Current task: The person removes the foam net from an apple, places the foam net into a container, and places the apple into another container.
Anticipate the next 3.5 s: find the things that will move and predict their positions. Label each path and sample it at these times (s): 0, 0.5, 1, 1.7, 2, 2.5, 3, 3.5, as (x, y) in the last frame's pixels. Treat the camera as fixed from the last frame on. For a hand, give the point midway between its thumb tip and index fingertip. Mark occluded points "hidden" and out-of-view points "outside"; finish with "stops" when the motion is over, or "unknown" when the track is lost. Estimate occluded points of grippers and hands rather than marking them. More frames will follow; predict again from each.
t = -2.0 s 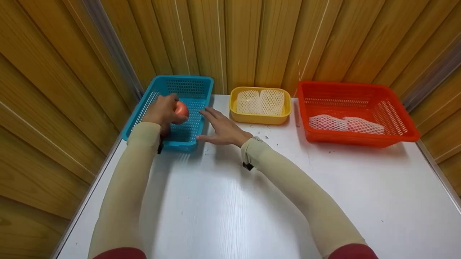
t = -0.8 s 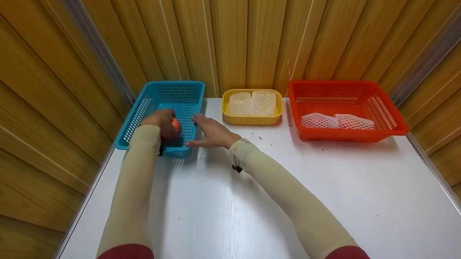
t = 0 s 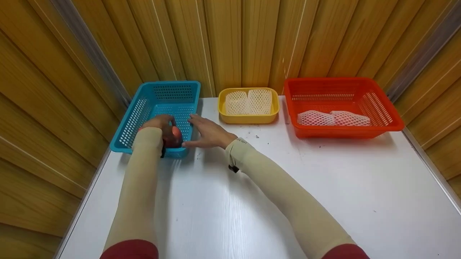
left hand: (179, 135) (180, 135) (179, 135) (180, 136) (180, 135) (181, 125) (184, 109) (198, 99)
right hand: (188, 134) (189, 134) (189, 134) (189, 134) (189, 134) (196, 125) (215, 112) (239, 98)

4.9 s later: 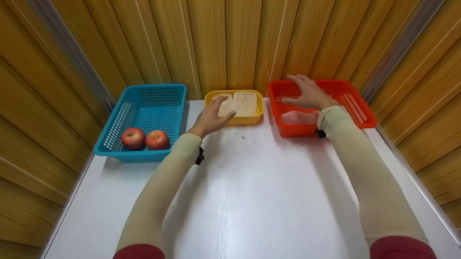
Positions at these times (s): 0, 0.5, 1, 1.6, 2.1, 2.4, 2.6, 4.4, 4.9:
left hand: (236, 107) (252, 111) (268, 117) (281, 119) (285, 120) stops
right hand: (289, 91) (304, 93) (309, 99) (316, 108) (319, 114) stops

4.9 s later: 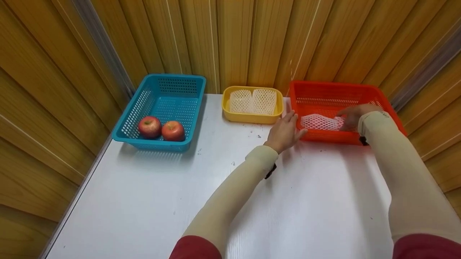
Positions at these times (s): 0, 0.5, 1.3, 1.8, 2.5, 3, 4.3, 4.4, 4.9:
red apple: hidden (344, 122) (346, 119) (351, 113) (350, 105) (347, 103) (347, 105) (347, 105) (343, 108)
white foam net: hidden (342, 121) (343, 118) (349, 113) (348, 105) (344, 104) (345, 105) (345, 106) (341, 109)
left hand: (307, 124) (306, 125) (306, 125) (306, 125) (302, 125) (291, 123) (246, 120) (244, 121) (237, 122)

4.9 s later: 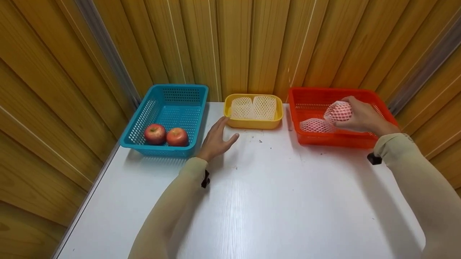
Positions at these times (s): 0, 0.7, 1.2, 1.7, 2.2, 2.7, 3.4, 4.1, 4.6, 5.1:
red apple: (340, 112) (332, 112) (319, 110) (299, 110) (284, 111) (268, 118) (257, 125) (249, 135) stops
white foam net: (338, 113) (330, 113) (317, 111) (297, 111) (282, 112) (266, 118) (255, 126) (247, 136) stops
left hand: (238, 128) (233, 129) (232, 131) (232, 132) (231, 132) (231, 132) (230, 133) stops
right hand: (340, 116) (332, 115) (318, 114) (298, 114) (282, 116) (268, 120) (257, 128) (249, 137) stops

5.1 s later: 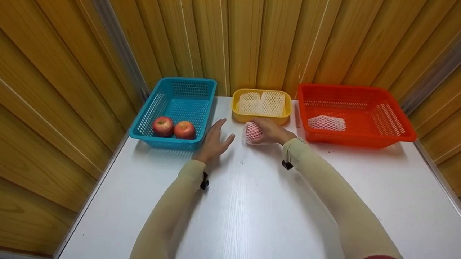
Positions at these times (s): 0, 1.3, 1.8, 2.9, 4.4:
red apple: (254, 132) (253, 135) (252, 137) (252, 137) (251, 142)
white foam net: (252, 132) (251, 135) (252, 137) (251, 137) (251, 142)
left hand: (235, 129) (237, 129) (240, 133) (240, 139) (240, 141)

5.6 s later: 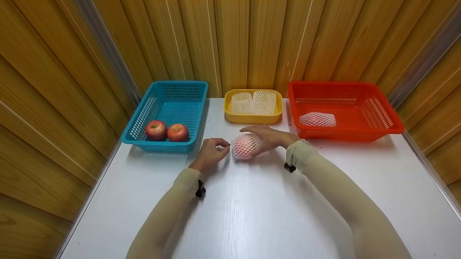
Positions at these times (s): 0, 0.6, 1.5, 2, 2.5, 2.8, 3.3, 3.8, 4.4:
red apple: (244, 147) (244, 146) (246, 146) (248, 146) (252, 146) (251, 147) (248, 146) (242, 145) (234, 146)
white foam net: (246, 147) (249, 146) (254, 147) (258, 148) (263, 150) (263, 150) (259, 149) (253, 146) (243, 144)
left hand: (233, 149) (235, 151) (243, 147) (250, 146) (258, 147) (258, 147) (254, 147) (249, 147) (240, 147)
right hand: (248, 146) (252, 142) (261, 146) (267, 147) (271, 149) (272, 150) (267, 150) (262, 149) (258, 142)

